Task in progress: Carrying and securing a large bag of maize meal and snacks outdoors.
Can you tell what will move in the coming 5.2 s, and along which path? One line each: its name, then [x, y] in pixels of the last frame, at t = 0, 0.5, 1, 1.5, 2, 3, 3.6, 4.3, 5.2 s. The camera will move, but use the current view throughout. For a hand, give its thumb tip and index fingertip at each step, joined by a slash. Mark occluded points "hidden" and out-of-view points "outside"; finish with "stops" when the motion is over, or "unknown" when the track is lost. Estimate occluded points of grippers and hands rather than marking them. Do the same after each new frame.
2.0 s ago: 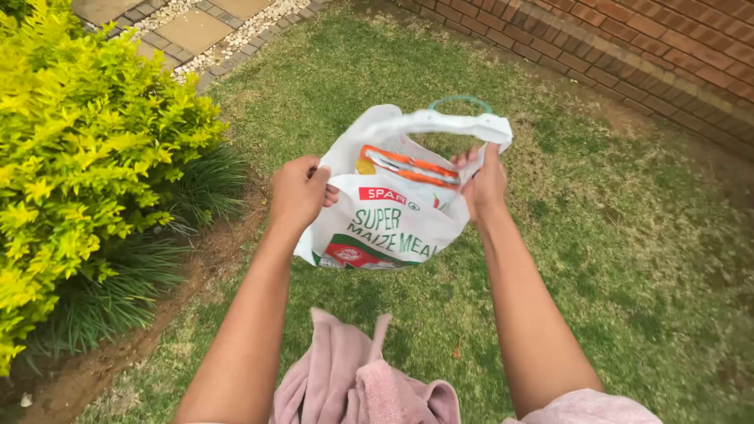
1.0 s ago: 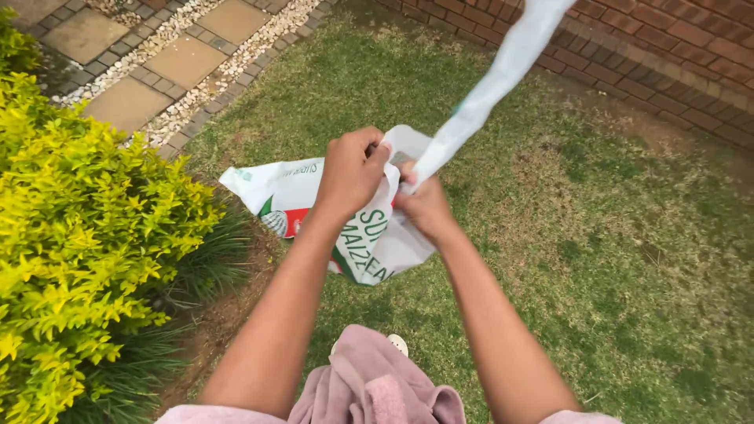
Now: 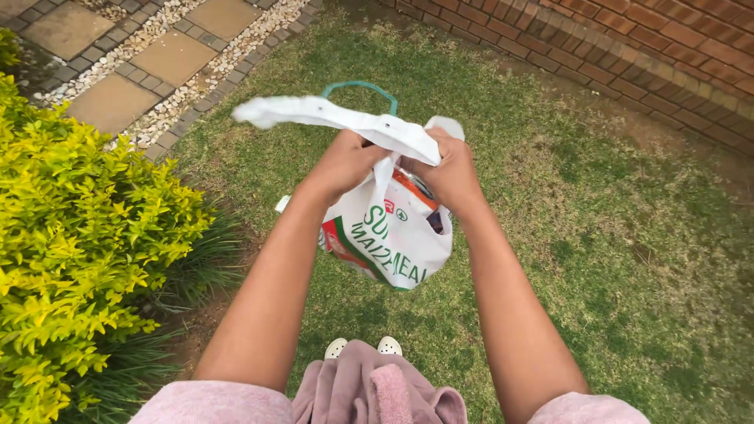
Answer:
white maize meal bag with snacks: [386, 221] [389, 216] [391, 227] [399, 216] [374, 227] [376, 229] [371, 194] [383, 122] [335, 54]
left hand: [393, 145]/[400, 136] [379, 229]/[373, 153] [428, 189]/[405, 149] [386, 137]/[384, 140] [365, 119]/[380, 131] [357, 104]/[393, 116] [364, 96]/[391, 109] [351, 28]/[371, 42] outside
right hand: [402, 166]/[403, 147] [422, 156]/[425, 157] [435, 145]/[457, 154] [508, 85]/[489, 140] [368, 149]/[375, 135] [365, 134]/[381, 119] [385, 98]/[422, 99] [422, 33]/[406, 49] [300, 5]/[325, 20]

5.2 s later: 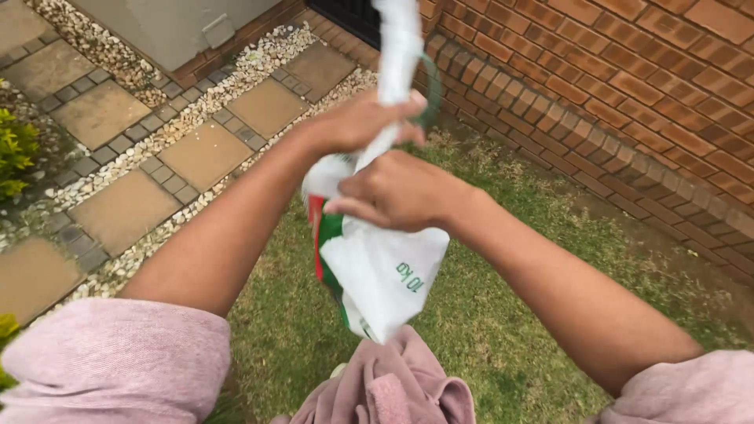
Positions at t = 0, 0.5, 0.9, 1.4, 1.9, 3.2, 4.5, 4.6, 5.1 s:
white maize meal bag with snacks: [377, 253] [339, 148] [376, 107] [366, 65] [346, 43] [384, 73] [382, 78] stops
left hand: [422, 93]/[414, 113] [400, 37]/[408, 56] outside/[391, 0] [446, 84]/[435, 73] [414, 61]/[420, 68] [351, 16]/[344, 11] [394, 46]/[392, 45] [392, 49]/[395, 50] [376, 35]/[389, 41]
right hand: [337, 200]/[369, 204] [315, 71]/[354, 69] [323, 42]/[347, 59] outside outside [390, 45]/[395, 21] [403, 34]/[407, 12] [401, 36]/[403, 14] [391, 42]/[389, 18]

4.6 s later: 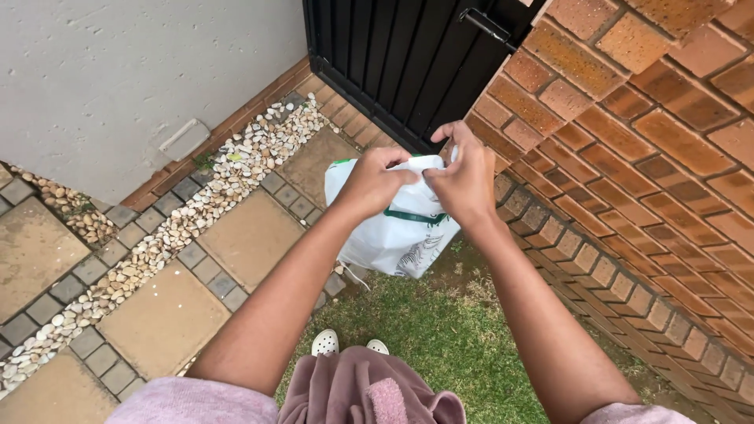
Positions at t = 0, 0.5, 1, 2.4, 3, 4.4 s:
white maize meal bag with snacks: [398, 224] [404, 228] [406, 220] [382, 203] [388, 262] [380, 227]
left hand: [414, 178]/[417, 173] [395, 165]/[411, 168] [420, 168]/[418, 154] [393, 163]/[399, 197] [362, 131]/[366, 171] [365, 71]/[362, 116]
right hand: [432, 169]/[438, 142] [415, 174]/[416, 144] [420, 170]/[429, 164] [371, 192]/[375, 184] [357, 190]/[369, 163] [369, 183]/[387, 134]

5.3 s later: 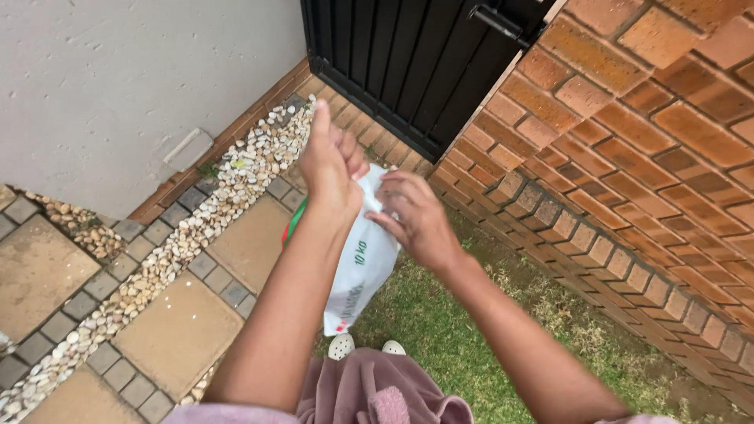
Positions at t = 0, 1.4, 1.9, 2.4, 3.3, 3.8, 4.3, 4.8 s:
white maize meal bag with snacks: [359, 245] [367, 211] [354, 203] [420, 178] [443, 199] [441, 202] [415, 213] [420, 223]
left hand: [318, 103]/[327, 149] [319, 4]/[296, 73] [273, 48]/[264, 86] [380, 175]/[348, 135] [361, 174]/[351, 164] [440, 164]/[428, 135] [434, 121]/[439, 128] [456, 176]/[449, 169]
right hand: [370, 216]/[379, 197] [432, 194]/[454, 125] [402, 181]/[400, 180] [472, 148]/[467, 144] [502, 169]/[494, 170] [503, 152]/[480, 148] [484, 155]/[475, 166] [486, 162]/[478, 169]

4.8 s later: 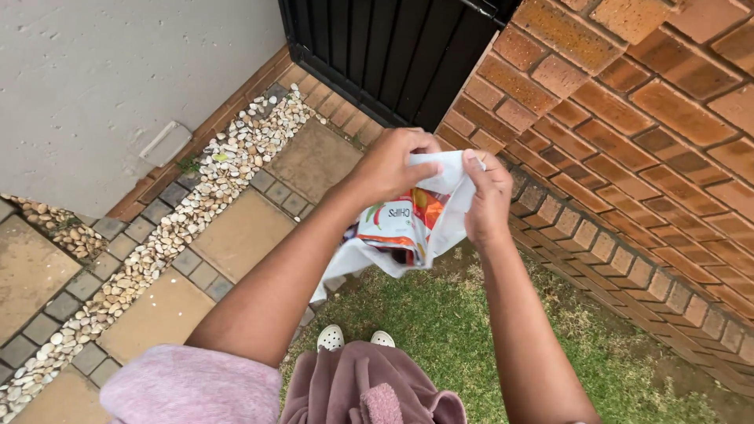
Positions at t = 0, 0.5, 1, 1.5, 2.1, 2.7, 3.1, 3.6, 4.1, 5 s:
white maize meal bag with snacks: [403, 218] [402, 212] [401, 208] [397, 189] [373, 187] [386, 193] [402, 170] [409, 207] [398, 221] [403, 217]
left hand: [438, 169]/[431, 162] [431, 142]/[426, 148] [424, 127]/[416, 132] [435, 229]/[419, 137] [436, 157]/[415, 148] [409, 125]/[407, 116] [275, 151]/[292, 63] [356, 148]/[362, 152] [396, 140]/[376, 127] [429, 204]/[422, 156]
right hand: [469, 156]/[461, 163] [465, 152]/[462, 147] [435, 176]/[451, 161] [457, 161]/[457, 127] [415, 200]/[496, 107] [407, 135]/[424, 125] [456, 103]/[457, 101] [431, 145]/[432, 154] [393, 191]/[397, 178] [389, 175]/[405, 149]

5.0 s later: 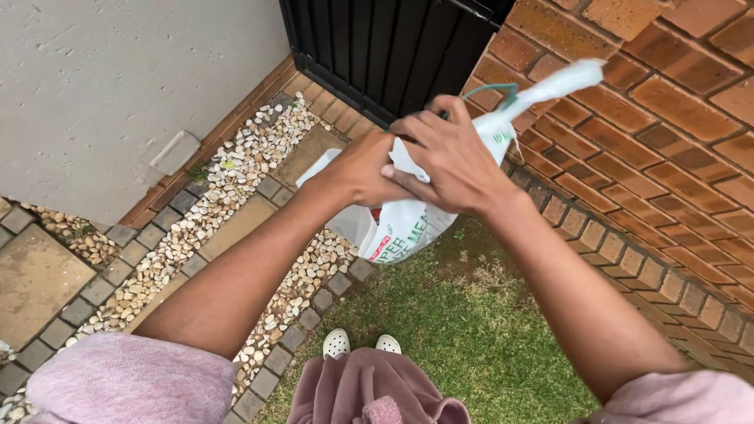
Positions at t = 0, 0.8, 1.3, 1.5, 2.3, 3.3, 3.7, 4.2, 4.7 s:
white maize meal bag with snacks: [401, 210] [382, 242] [374, 227] [387, 226] [394, 216] [379, 233] [393, 216] [395, 238] [414, 210]
left hand: [426, 196]/[418, 148] [396, 168]/[401, 190] [381, 167]/[383, 180] [378, 154]/[378, 178] [365, 163]/[372, 136] [382, 170]/[380, 143] [416, 195]/[404, 167] [415, 200]/[392, 216] [415, 190]/[387, 204]
right hand: [383, 167]/[400, 142] [391, 237]/[400, 194] [372, 221]/[385, 166] [366, 209]/[383, 151] [397, 176]/[391, 158] [413, 171]/[392, 181] [422, 159]/[404, 169] [414, 191]/[418, 180] [463, 164]/[447, 153]

